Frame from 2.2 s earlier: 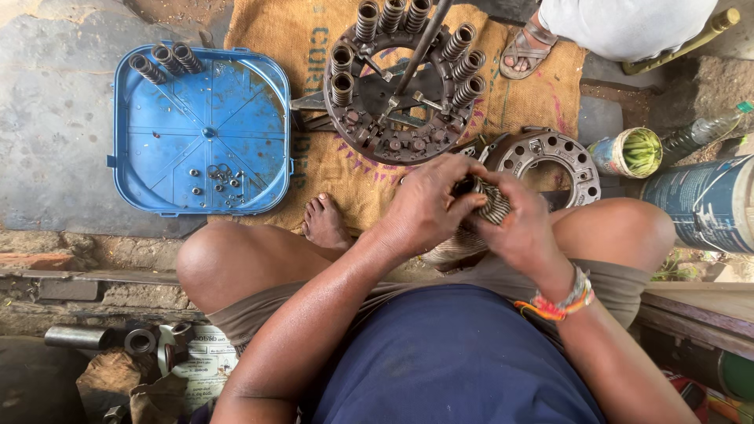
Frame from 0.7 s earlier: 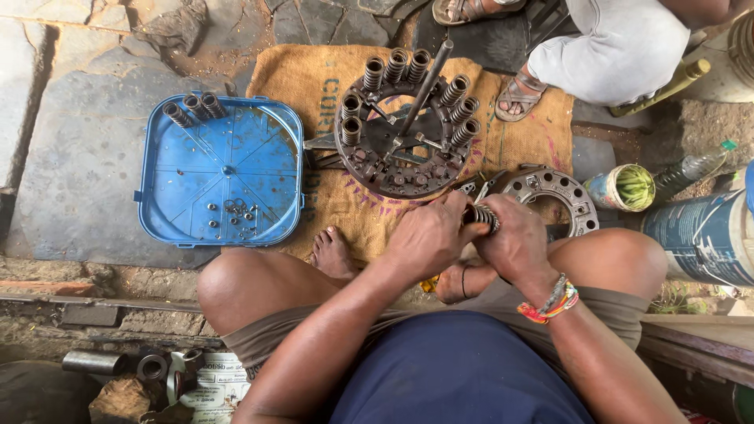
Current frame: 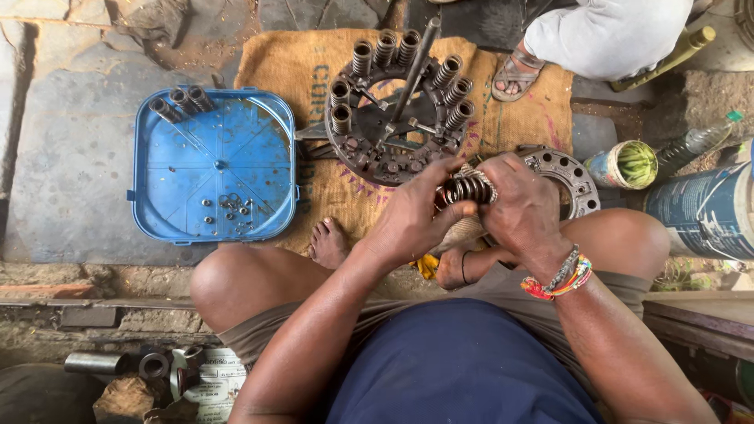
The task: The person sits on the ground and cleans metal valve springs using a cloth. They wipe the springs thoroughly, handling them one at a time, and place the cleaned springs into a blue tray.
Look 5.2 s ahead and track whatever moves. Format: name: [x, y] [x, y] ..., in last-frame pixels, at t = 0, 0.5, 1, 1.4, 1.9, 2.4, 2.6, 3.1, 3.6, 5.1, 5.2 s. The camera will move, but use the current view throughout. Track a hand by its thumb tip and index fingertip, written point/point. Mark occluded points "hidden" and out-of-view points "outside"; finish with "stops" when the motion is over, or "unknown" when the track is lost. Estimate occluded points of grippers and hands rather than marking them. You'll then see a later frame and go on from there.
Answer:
metal coil spring: [467, 190] [456, 183] [474, 196] [467, 173] [476, 189] [477, 179] [478, 189] [479, 191] [479, 185] [477, 172] [474, 175]
striped beige cloth rag: [470, 218] [465, 217] [496, 218] [529, 200] [474, 241] [489, 222] [480, 229] [481, 230] [479, 235] [497, 210] [492, 215]
left hand: [477, 207]/[460, 158] [466, 187]/[444, 188] [464, 215]/[477, 181] [452, 193]/[459, 160] [465, 197]/[465, 176] [468, 190]/[459, 167] [464, 184]/[451, 193] [465, 183]/[464, 184] [467, 193]/[466, 182] [473, 200]/[450, 170] [469, 201]/[445, 143]
right hand: [476, 186]/[477, 168] [472, 201]/[471, 168] [533, 169]/[528, 154] [571, 176]/[548, 163] [485, 205]/[478, 188] [494, 192]/[486, 179] [484, 213]/[476, 195] [497, 208]/[484, 195] [512, 196]/[497, 188] [528, 181]/[498, 161] [508, 182]/[488, 162]

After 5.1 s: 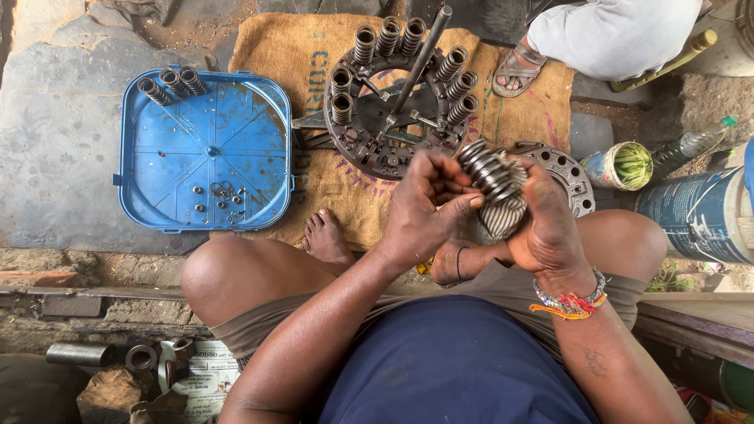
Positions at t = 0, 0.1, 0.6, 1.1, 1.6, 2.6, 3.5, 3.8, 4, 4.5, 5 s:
metal coil spring: [485, 171] [482, 174] [466, 183] [480, 220] [463, 211] [468, 193] [478, 201] [468, 196] [469, 208] [469, 216] [469, 179]
striped beige cloth rag: [504, 210] [499, 215] [514, 213] [410, 211] [466, 218] [481, 201] [492, 209] [483, 202] [489, 220] [505, 231] [521, 219]
left hand: [480, 199]/[458, 168] [477, 200]/[453, 140] [465, 205]/[458, 165] [481, 237]/[483, 211] [459, 188]/[442, 187] [469, 195]/[448, 198] [485, 215]/[474, 183] [474, 202]/[458, 195] [473, 219]/[473, 196] [469, 235]/[483, 208] [457, 198]/[460, 166]
right hand: [538, 181]/[506, 160] [517, 181]/[496, 161] [557, 172]/[533, 160] [463, 237]/[463, 205] [467, 214]/[467, 198] [493, 195]/[485, 180] [489, 202]/[489, 181] [490, 203]/[486, 185] [465, 231]/[474, 197] [520, 168]/[509, 159] [561, 181]/[541, 159]

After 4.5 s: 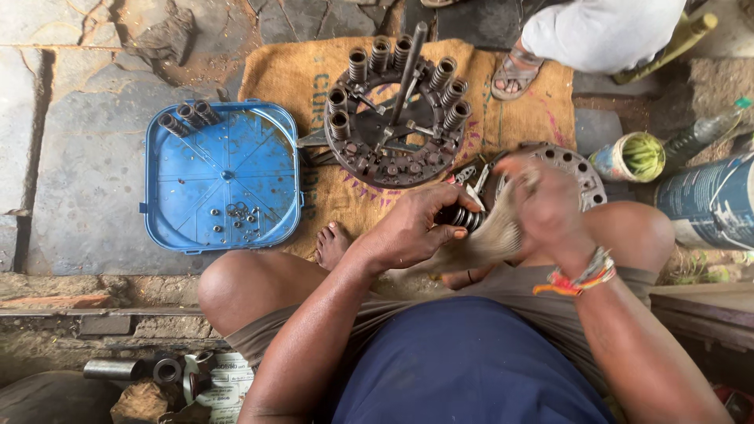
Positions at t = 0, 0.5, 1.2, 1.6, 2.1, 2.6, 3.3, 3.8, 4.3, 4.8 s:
metal coil spring: [461, 217] [459, 181] [468, 199] [468, 197] [476, 194] [474, 196] [456, 176] [464, 184] [456, 190] [463, 196]
striped beige cloth rag: [497, 230] [513, 217] [467, 250] [482, 255] [471, 255] [483, 248] [478, 227] [483, 195] [467, 220] [479, 200]
left hand: [463, 235]/[474, 208] [449, 201]/[449, 169] [458, 207]/[458, 181] [461, 209]/[459, 177] [470, 205]/[466, 167] [460, 210]/[465, 179] [438, 177]/[438, 167] [457, 194]/[451, 182] [462, 198]/[457, 175] [467, 207]/[444, 196]
right hand: [506, 167]/[496, 160] [547, 178]/[528, 158] [467, 221]/[454, 210] [485, 208]/[477, 214] [491, 209]/[480, 212] [489, 211]/[473, 209] [500, 214]/[501, 194] [483, 189]/[499, 181] [465, 212]/[475, 181] [455, 202]/[464, 186]

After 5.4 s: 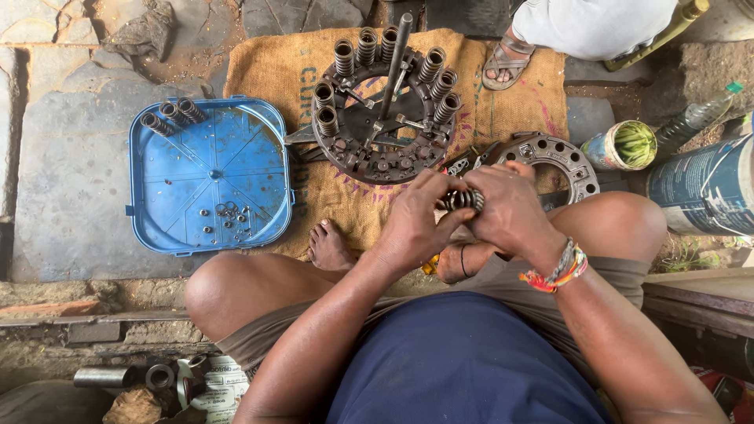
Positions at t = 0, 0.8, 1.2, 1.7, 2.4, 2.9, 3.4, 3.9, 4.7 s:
metal coil spring: [459, 200] [461, 204] [469, 218] [462, 209] [461, 217] [485, 225] [478, 173] [439, 153] [429, 138]
striped beige cloth rag: [476, 200] [463, 236] [481, 218] [476, 211] [470, 218] [470, 214] [469, 208] [458, 133] [441, 131]
left hand: [471, 213]/[459, 189] [469, 219]/[461, 195] [465, 238]/[473, 200] [467, 228]/[461, 200] [471, 232]/[460, 202] [490, 244]/[487, 211] [495, 202]/[474, 162] [450, 165]/[440, 130] [411, 137]/[411, 142]
right hand: [461, 207]/[460, 188] [465, 216]/[468, 199] [461, 242]/[453, 214] [457, 226]/[456, 202] [466, 216]/[455, 199] [474, 211]/[477, 200] [476, 163]/[479, 145] [452, 136]/[443, 124] [436, 151]/[426, 104]

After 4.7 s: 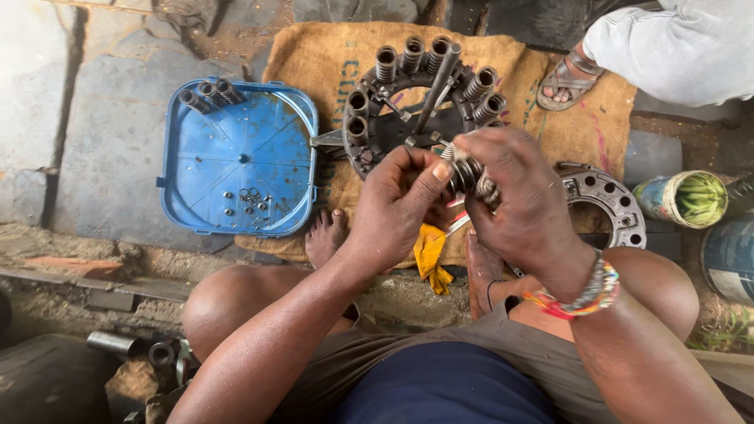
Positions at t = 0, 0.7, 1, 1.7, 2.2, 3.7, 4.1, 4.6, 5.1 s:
metal coil spring: [462, 174] [437, 127] [463, 151] [470, 187] [457, 139] [473, 161] [469, 155] [456, 163] [457, 192]
striped beige cloth rag: [476, 172] [519, 191] [504, 192] [509, 177] [485, 188] [506, 194] [506, 192] [482, 151] [475, 168]
left hand: [442, 169]/[442, 171] [418, 137]/[411, 125] [450, 172]/[438, 141] [465, 215]/[467, 187] [437, 171]/[416, 144] [432, 148]/[457, 162] [456, 172]/[456, 149] [468, 190]/[446, 155] [465, 228]/[455, 150]
right hand: [467, 190]/[464, 142] [556, 149]/[561, 131] [529, 147]/[536, 136] [488, 162]/[500, 158] [482, 167]/[491, 157] [502, 161]/[516, 143] [521, 157]/[518, 151] [475, 169]/[480, 150] [485, 194]/[473, 184]

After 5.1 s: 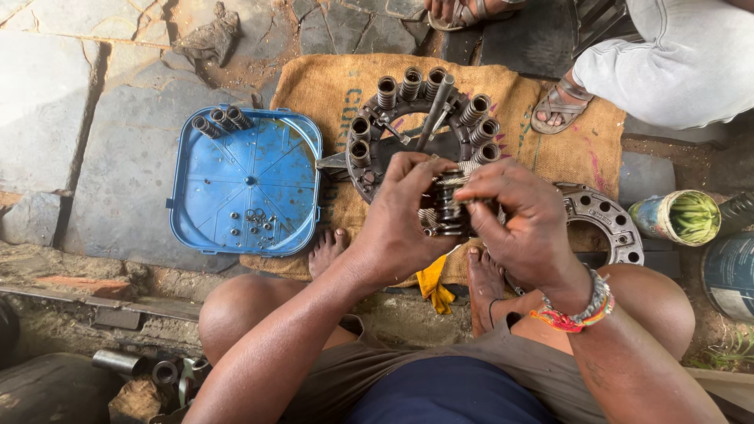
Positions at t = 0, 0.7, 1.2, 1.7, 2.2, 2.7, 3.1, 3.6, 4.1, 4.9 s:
metal coil spring: [451, 203] [463, 193] [475, 198] [483, 214] [454, 200] [469, 214] [468, 215] [458, 220] [467, 212] [463, 228]
striped beige cloth rag: [468, 179] [441, 209] [444, 203] [508, 204] [504, 202] [500, 201] [493, 195] [436, 169] [439, 214] [485, 207]
left hand: [459, 237]/[449, 162] [459, 228]/[460, 143] [479, 239]/[466, 146] [489, 252]/[472, 168] [469, 227]/[443, 158] [487, 246]/[464, 172] [478, 249]/[469, 164] [466, 246]/[453, 184] [490, 259]/[453, 142] [478, 259]/[466, 173]
right hand: [478, 204]/[466, 194] [492, 187]/[494, 186] [509, 194]/[515, 186] [516, 197]/[521, 187] [466, 210]/[474, 204] [507, 187]/[509, 178] [499, 201]/[505, 191] [473, 209]/[470, 203] [503, 202]/[501, 196] [489, 204]/[485, 195]

